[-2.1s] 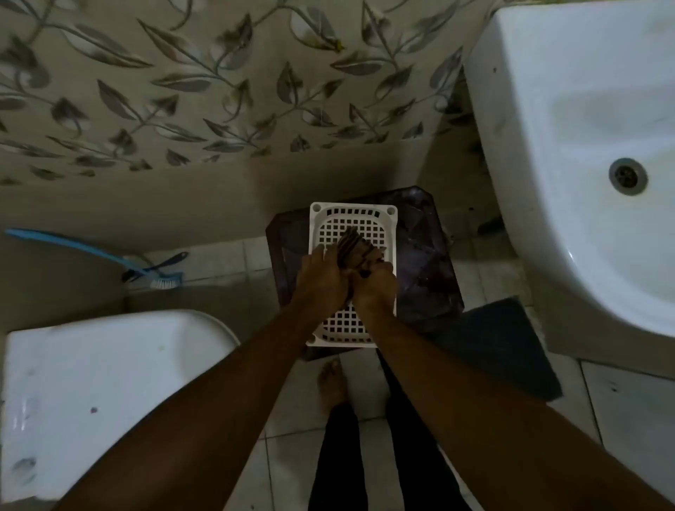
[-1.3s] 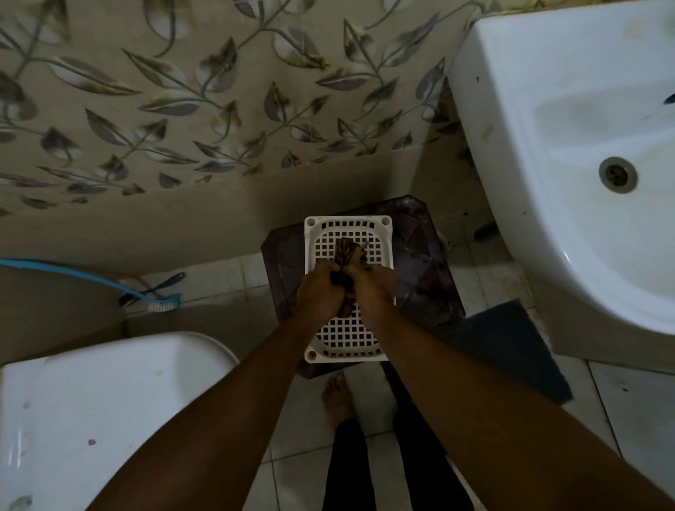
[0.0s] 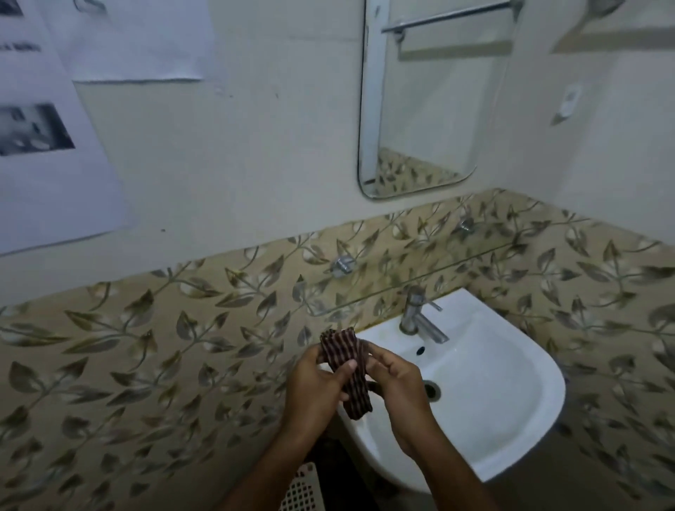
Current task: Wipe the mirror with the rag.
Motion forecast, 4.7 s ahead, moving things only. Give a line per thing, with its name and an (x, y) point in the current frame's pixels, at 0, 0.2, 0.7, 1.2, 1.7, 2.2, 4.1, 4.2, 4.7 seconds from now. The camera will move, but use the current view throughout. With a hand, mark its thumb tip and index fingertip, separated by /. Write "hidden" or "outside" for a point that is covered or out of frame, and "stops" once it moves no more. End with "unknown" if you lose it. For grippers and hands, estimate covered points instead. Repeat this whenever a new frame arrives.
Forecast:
dark checkered rag: (346, 363) (357, 336) (394, 290) (399, 225) (378, 125) (453, 125) (385, 25) (375, 23) outside
left hand: (354, 361)/(342, 349) (364, 335)/(348, 319) (395, 264)/(392, 258) (403, 202)/(404, 194) (375, 72)/(375, 66) (373, 88)/(371, 74) (360, 81)/(361, 82) (357, 82)/(362, 79) (367, 50)/(365, 58)
right hand: (369, 362)/(356, 342) (364, 355)/(369, 328) (397, 283)/(390, 281) (404, 211)/(395, 206) (385, 139)/(395, 126) (454, 129)/(453, 135) (399, 41)/(405, 36) (381, 41)/(390, 33) outside/(467, 2)

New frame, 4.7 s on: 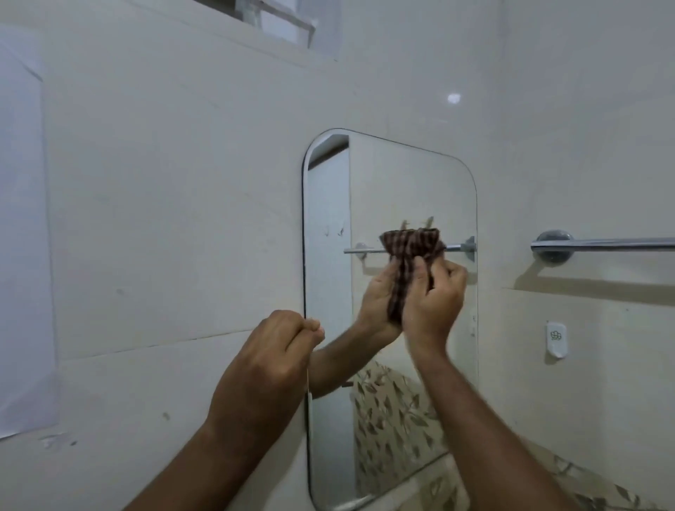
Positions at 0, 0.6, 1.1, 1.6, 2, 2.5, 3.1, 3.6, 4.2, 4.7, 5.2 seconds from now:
dark checkered rag: (418, 251) (331, 229) (445, 191) (446, 166) (301, 164) (473, 189) (329, 177) (430, 207) (373, 218) (371, 251) (481, 271)
left hand: (309, 336)/(310, 336) (301, 280)/(303, 289) (306, 250)/(307, 244) (299, 258)/(310, 244) (305, 249)/(307, 245) (296, 258)/(308, 245) (305, 246)/(310, 242) (296, 258)/(308, 244) (297, 245)/(304, 232) (302, 264)/(305, 245) (307, 258)/(306, 249)
right hand: (422, 260)/(423, 262) (334, 249)/(334, 245) (449, 194)/(446, 199) (447, 169)/(445, 172) (315, 186)/(317, 150) (473, 194)/(469, 200) (336, 195)/(336, 193) (436, 215)/(434, 218) (380, 232)/(379, 228) (375, 268)/(379, 256) (483, 276)/(477, 280)

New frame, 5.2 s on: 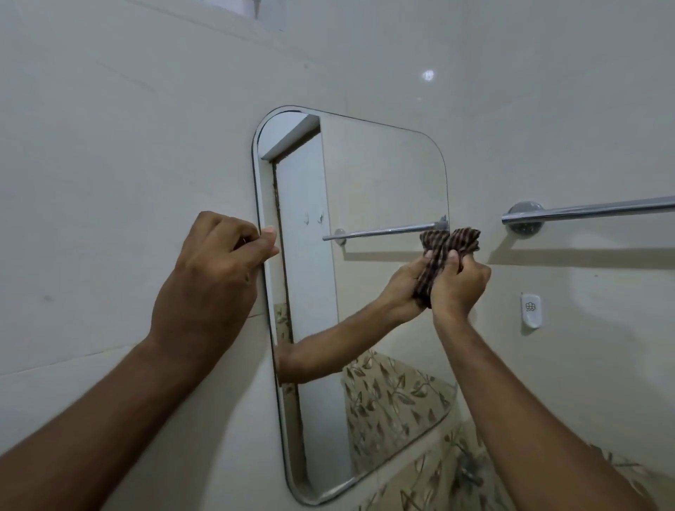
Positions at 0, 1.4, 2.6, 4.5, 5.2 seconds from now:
dark checkered rag: (454, 248) (417, 285) (442, 305) (419, 400) (308, 473)
left hand: (264, 246)/(263, 237) (263, 240)/(260, 237) (243, 270)/(243, 257) (271, 306)/(280, 308) (270, 313)/(268, 315)
right hand: (455, 253)/(450, 257) (421, 293)/(420, 292) (444, 312)/(445, 315) (421, 409)/(420, 404) (330, 497)/(331, 453)

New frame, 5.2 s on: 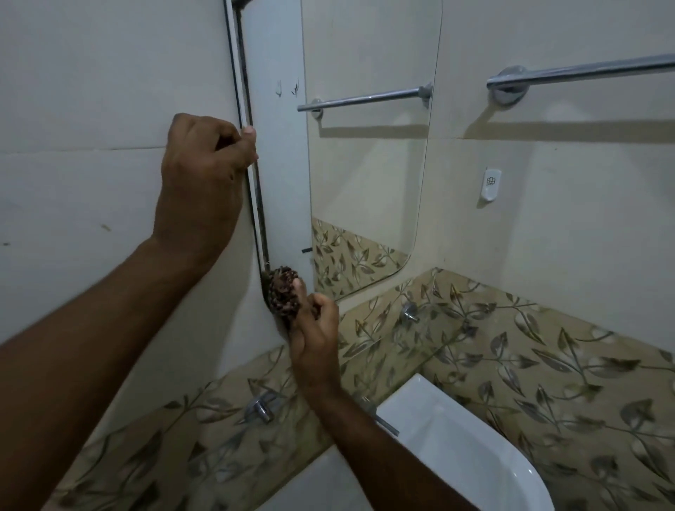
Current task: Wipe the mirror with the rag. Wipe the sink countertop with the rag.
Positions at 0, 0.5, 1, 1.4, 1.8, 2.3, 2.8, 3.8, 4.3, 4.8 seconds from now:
dark checkered rag: (283, 293) (330, 356) (254, 422) (206, 458) (321, 373) (293, 387) (192, 469) (354, 350) (195, 458) (282, 412)
left hand: (246, 138)/(243, 145) (247, 352)/(254, 334) (212, 445)/(223, 437) (183, 462)/(191, 448) (221, 460)/(226, 458) (220, 454)/(231, 442) (164, 474)/(183, 460) (246, 437)/(257, 417) (184, 433)/(196, 412) (268, 415)/(274, 394)
right hand: (300, 309)/(302, 280) (338, 360)/(340, 363) (268, 424)/(266, 410) (224, 463)/(221, 447) (329, 381)/(332, 373) (305, 396)/(307, 385) (204, 477)/(209, 462) (366, 358)/(368, 357) (203, 477)/(204, 466) (292, 415)/(289, 403)

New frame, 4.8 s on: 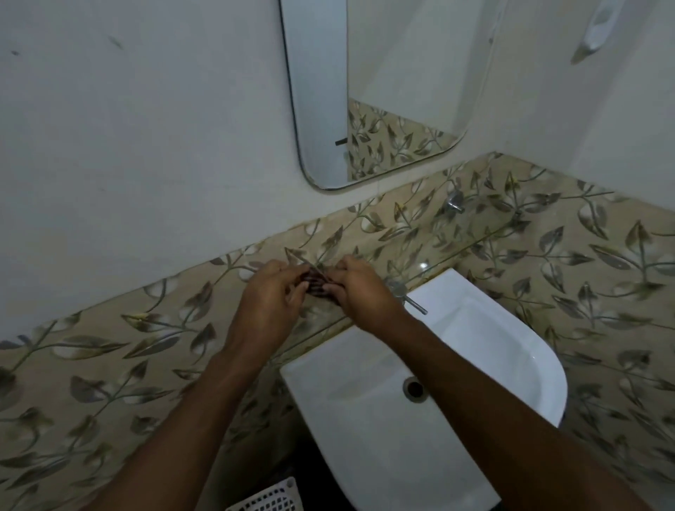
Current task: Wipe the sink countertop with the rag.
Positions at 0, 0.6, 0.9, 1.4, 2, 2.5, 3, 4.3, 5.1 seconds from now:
dark checkered rag: (316, 281) (407, 228) (446, 215) (405, 244) (474, 190) (491, 189) (464, 202) (302, 270) (381, 291)
left hand: (303, 279)/(309, 263) (370, 262)/(373, 251) (389, 246)/(394, 242) (403, 222)/(405, 224) (436, 224)/(436, 233) (409, 227)/(408, 243) (394, 230)/(394, 243) (240, 290)/(241, 309) (280, 315)/(281, 308)
right hand: (326, 284)/(323, 275) (414, 229)/(416, 225) (453, 218)/(457, 218) (402, 245)/(399, 239) (493, 205)/(492, 199) (501, 201)/(500, 202) (481, 216)/(480, 217) (307, 295)/(310, 275) (381, 295)/(379, 299)

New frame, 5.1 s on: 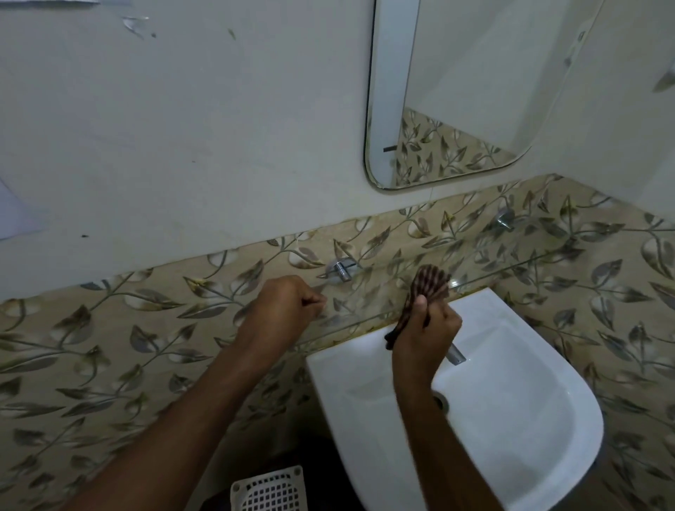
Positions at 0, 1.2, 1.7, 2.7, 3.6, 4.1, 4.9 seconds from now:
dark checkered rag: (422, 295) (440, 273) (540, 240) (520, 250) (323, 362) (419, 305) (501, 258)
left hand: (323, 302)/(325, 295) (336, 296)/(350, 290) (356, 290)/(370, 283) (373, 289)/(371, 275) (361, 303)/(358, 284) (369, 297)/(365, 284) (414, 303)/(401, 281)
right hand: (422, 299)/(418, 303) (441, 264)/(433, 263) (531, 259)/(536, 258) (516, 253)/(509, 247) (323, 342)/(315, 338) (424, 305)/(412, 294) (510, 261)/(497, 257)

